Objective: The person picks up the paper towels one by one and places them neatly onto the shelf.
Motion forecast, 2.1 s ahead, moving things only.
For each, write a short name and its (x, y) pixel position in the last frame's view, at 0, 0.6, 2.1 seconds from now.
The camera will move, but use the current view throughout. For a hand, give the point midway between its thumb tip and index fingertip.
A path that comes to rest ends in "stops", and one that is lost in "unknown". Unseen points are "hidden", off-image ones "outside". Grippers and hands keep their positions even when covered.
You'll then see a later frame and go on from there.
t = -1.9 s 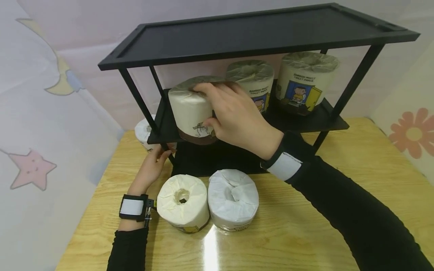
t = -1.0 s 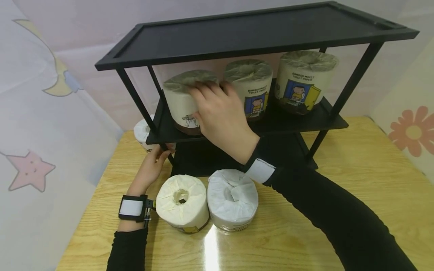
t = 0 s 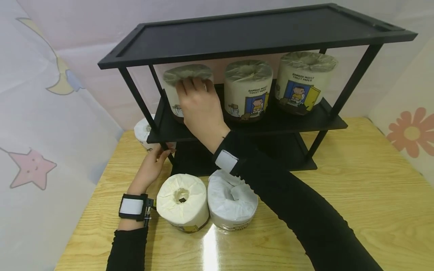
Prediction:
right hand: (186, 90) (185, 91) (200, 120)

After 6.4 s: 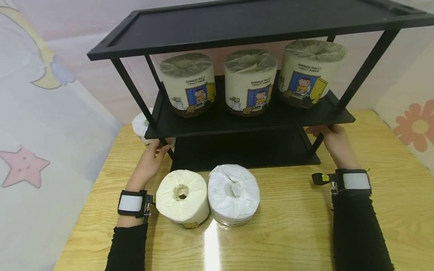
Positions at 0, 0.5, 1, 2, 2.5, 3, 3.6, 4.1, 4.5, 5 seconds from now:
white-wrapped paper roll: (234, 195) (234, 195) (234, 195) (234, 195) (234, 195) (234, 195) (233, 195) (233, 194) (235, 195) (249, 195)
left hand: (172, 145) (171, 144) (158, 145) (131, 148) (177, 175) (234, 213) (248, 211) (246, 210) (247, 211) (255, 203)
right hand: (321, 123) (321, 130) (322, 131) (324, 131) stops

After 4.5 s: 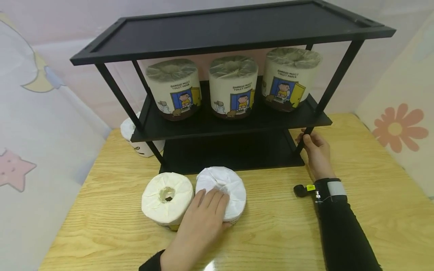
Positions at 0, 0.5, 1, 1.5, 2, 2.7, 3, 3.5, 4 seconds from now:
white-wrapped paper roll: (221, 196) (235, 195) (241, 195) (253, 189) (263, 176) (268, 162) (271, 159) (271, 154) (271, 149)
left hand: (232, 211) (239, 203) (241, 204) (256, 195) (271, 179) (274, 161) (278, 156) (276, 151) (279, 150)

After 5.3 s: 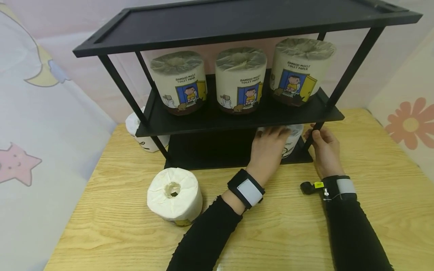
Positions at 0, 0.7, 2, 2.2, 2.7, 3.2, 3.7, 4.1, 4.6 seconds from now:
left hand: (291, 136) (292, 134) (307, 166) (303, 176) (287, 196) (265, 220) (243, 231) (214, 220) (188, 211)

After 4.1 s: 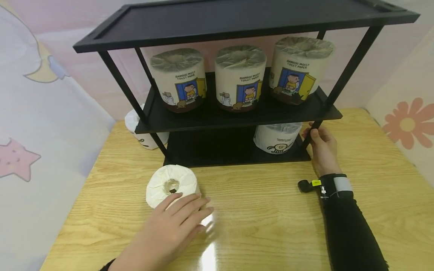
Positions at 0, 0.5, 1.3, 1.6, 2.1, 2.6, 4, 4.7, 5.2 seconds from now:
cream-wrapped paper roll with cartoon print: (173, 193) (173, 193) (174, 194) (174, 194) (175, 190) (177, 188) (215, 171) (224, 160) (226, 156)
left hand: (212, 217) (187, 208) (185, 209) (186, 209) (186, 204) (191, 201) (223, 183) (231, 170) (231, 165)

